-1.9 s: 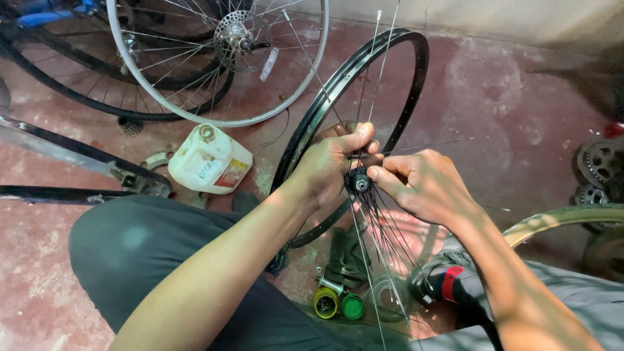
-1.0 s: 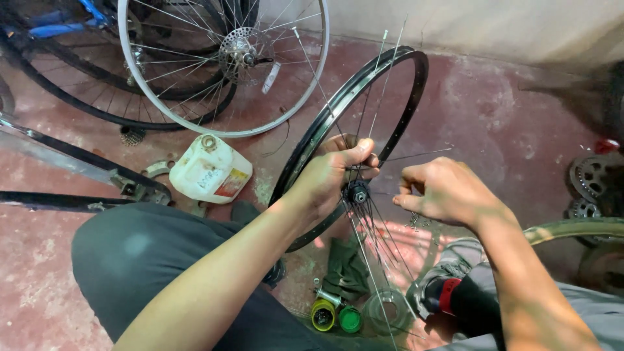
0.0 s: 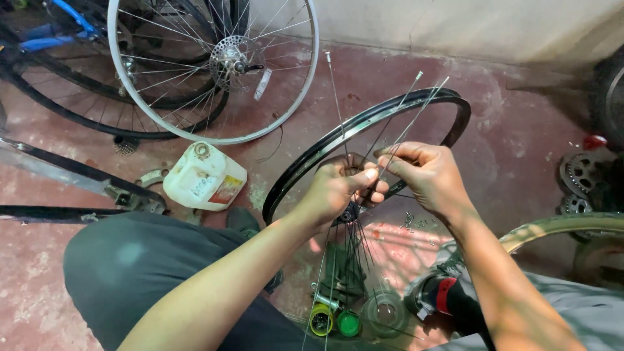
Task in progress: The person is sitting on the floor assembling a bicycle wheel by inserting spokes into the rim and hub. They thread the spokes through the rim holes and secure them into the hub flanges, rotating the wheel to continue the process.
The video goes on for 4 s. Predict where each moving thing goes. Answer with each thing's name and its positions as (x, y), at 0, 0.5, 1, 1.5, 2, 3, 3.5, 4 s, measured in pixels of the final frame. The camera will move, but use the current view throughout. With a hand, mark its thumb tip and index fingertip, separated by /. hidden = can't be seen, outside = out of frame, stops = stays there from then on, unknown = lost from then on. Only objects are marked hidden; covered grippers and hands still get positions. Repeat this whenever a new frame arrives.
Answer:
black bicycle rim: (365, 164) (354, 165) (344, 150) (319, 161) (317, 187) (330, 195) stops
black wheel hub with spokes: (348, 211) (353, 209) (353, 200) (355, 200) (351, 188) (357, 204) stops
left hand: (373, 170)/(370, 170) (377, 170)/(373, 169) (354, 155)/(372, 162) (354, 187)/(352, 186) (332, 163)/(330, 144) (354, 191)/(349, 172) (353, 183)/(345, 156) (351, 183)/(341, 160)
right hand: (383, 163)/(384, 157) (382, 159)/(389, 166) (390, 144)/(389, 163) (372, 154)/(368, 165) (366, 160)/(370, 168) (358, 176)/(366, 175) (354, 183)/(364, 179) (352, 181)/(365, 179)

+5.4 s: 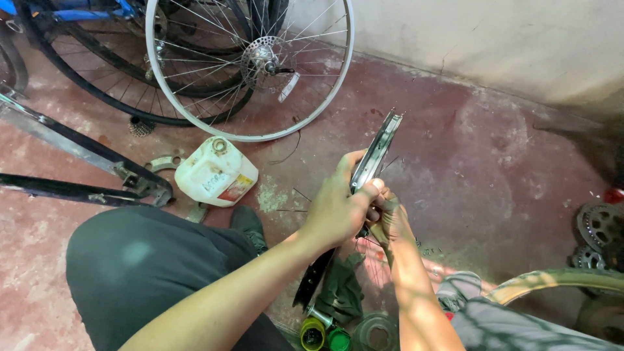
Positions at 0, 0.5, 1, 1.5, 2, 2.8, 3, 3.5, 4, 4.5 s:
black bicycle rim: (351, 207) (349, 207) (350, 208) (351, 208) (351, 217) (341, 221) stops
left hand: (380, 188)/(372, 163) (379, 187)/(370, 161) (377, 186)/(371, 160) (376, 185)/(367, 161) (359, 156)/(351, 185) (354, 149)/(366, 154) (352, 150)/(367, 159) (360, 159)/(371, 159) (357, 156)/(371, 163) (355, 155)/(370, 163)
right hand: (370, 193)/(378, 200) (371, 190)/(375, 192) (371, 190)/(374, 191) (369, 190)/(372, 193) (365, 203)/(371, 204) (357, 218)/(365, 214) (356, 222)/(364, 214) (358, 221)/(360, 211) (362, 222)/(366, 213) (363, 224)/(367, 211)

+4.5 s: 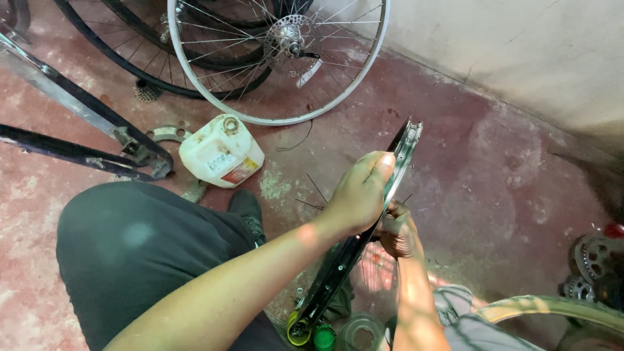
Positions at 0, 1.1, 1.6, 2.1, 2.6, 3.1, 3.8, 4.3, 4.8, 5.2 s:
black wheel hub with spokes: (371, 234) hidden hidden hidden hidden hidden (374, 226) (375, 226) (374, 225) (379, 223)
left hand: (384, 157)/(396, 168) (396, 160)/(407, 163) (396, 161)/(405, 164) (391, 160)/(399, 159) (393, 159)/(401, 159) (396, 159)/(403, 164) (390, 156)/(397, 160) (386, 152)/(392, 158) (384, 150)/(390, 161) (394, 160)/(401, 167)
right hand: (371, 228)/(377, 215) (372, 212)/(374, 210) (374, 204)/(375, 207) (380, 201)/(379, 207) (379, 200)/(379, 206) (376, 198)/(377, 205) (380, 198)/(381, 207) (380, 198)/(384, 210) (381, 195)/(385, 210) (385, 193)/(390, 207)

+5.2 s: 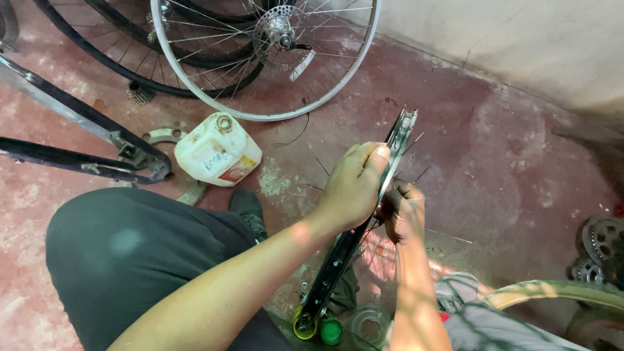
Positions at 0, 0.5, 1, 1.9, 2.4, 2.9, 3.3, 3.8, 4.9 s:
black bicycle rim: (359, 216) (363, 220) (363, 226) (361, 229) (366, 239) (373, 233) (363, 239) (376, 243) (374, 247)
black wheel hub with spokes: (375, 214) (378, 209) (379, 203) (338, 209) (334, 210) (332, 205) (333, 209) (334, 212) (335, 216)
left hand: (384, 148)/(393, 155) (384, 162)/(401, 149) (379, 207)/(418, 164) (401, 187)/(385, 157) (409, 191)/(389, 179) (409, 192)/(387, 175) (409, 198)/(389, 180) (407, 204)/(394, 183) (400, 197)/(395, 187)
right hand: (380, 183)/(386, 197) (386, 174)/(386, 190) (397, 175)/(397, 182) (472, 179)/(454, 161) (456, 197)/(438, 187) (437, 224)/(421, 202) (431, 222)/(433, 217) (409, 229)/(424, 231) (398, 235)/(412, 244)

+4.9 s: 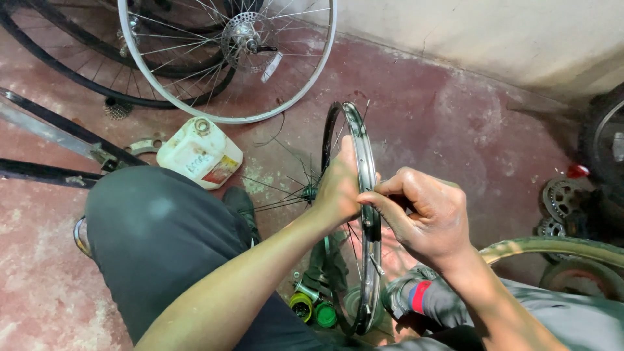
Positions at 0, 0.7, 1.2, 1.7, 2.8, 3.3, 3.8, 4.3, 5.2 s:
black bicycle rim: (351, 216) (347, 217) (348, 217) (346, 217) (348, 215) (352, 202) (353, 206) (354, 217) (355, 219)
black wheel hub with spokes: (313, 193) (312, 192) (312, 192) (311, 192) (313, 190) (321, 179) (329, 183) (335, 192) (333, 194)
left hand: (369, 170)/(364, 161) (369, 168)/(366, 161) (348, 129)/(369, 154) (352, 139)/(364, 155) (370, 165)/(365, 158) (382, 168)/(376, 153) (389, 170)/(384, 164) (382, 187)/(389, 192) (379, 205)/(386, 191)
right hand: (364, 190)/(376, 197) (365, 191)/(377, 197) (363, 197)/(380, 199) (370, 192)/(385, 190) (378, 179)/(402, 206) (426, 160)/(417, 147) (430, 141)/(414, 136) (425, 132)/(432, 136) (419, 145)/(425, 150)

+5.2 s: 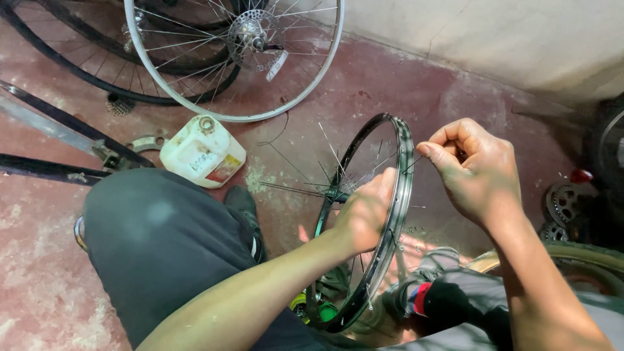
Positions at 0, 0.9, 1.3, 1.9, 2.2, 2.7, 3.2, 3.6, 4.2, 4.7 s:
right hand: (426, 149)/(433, 153) (425, 148)/(432, 154) (420, 152)/(426, 157) (424, 150)/(429, 156) (424, 147)/(429, 153) (422, 148)/(428, 155) (425, 147)/(430, 155) (421, 150)/(430, 158) (419, 146)/(441, 164) (427, 148)/(441, 160)

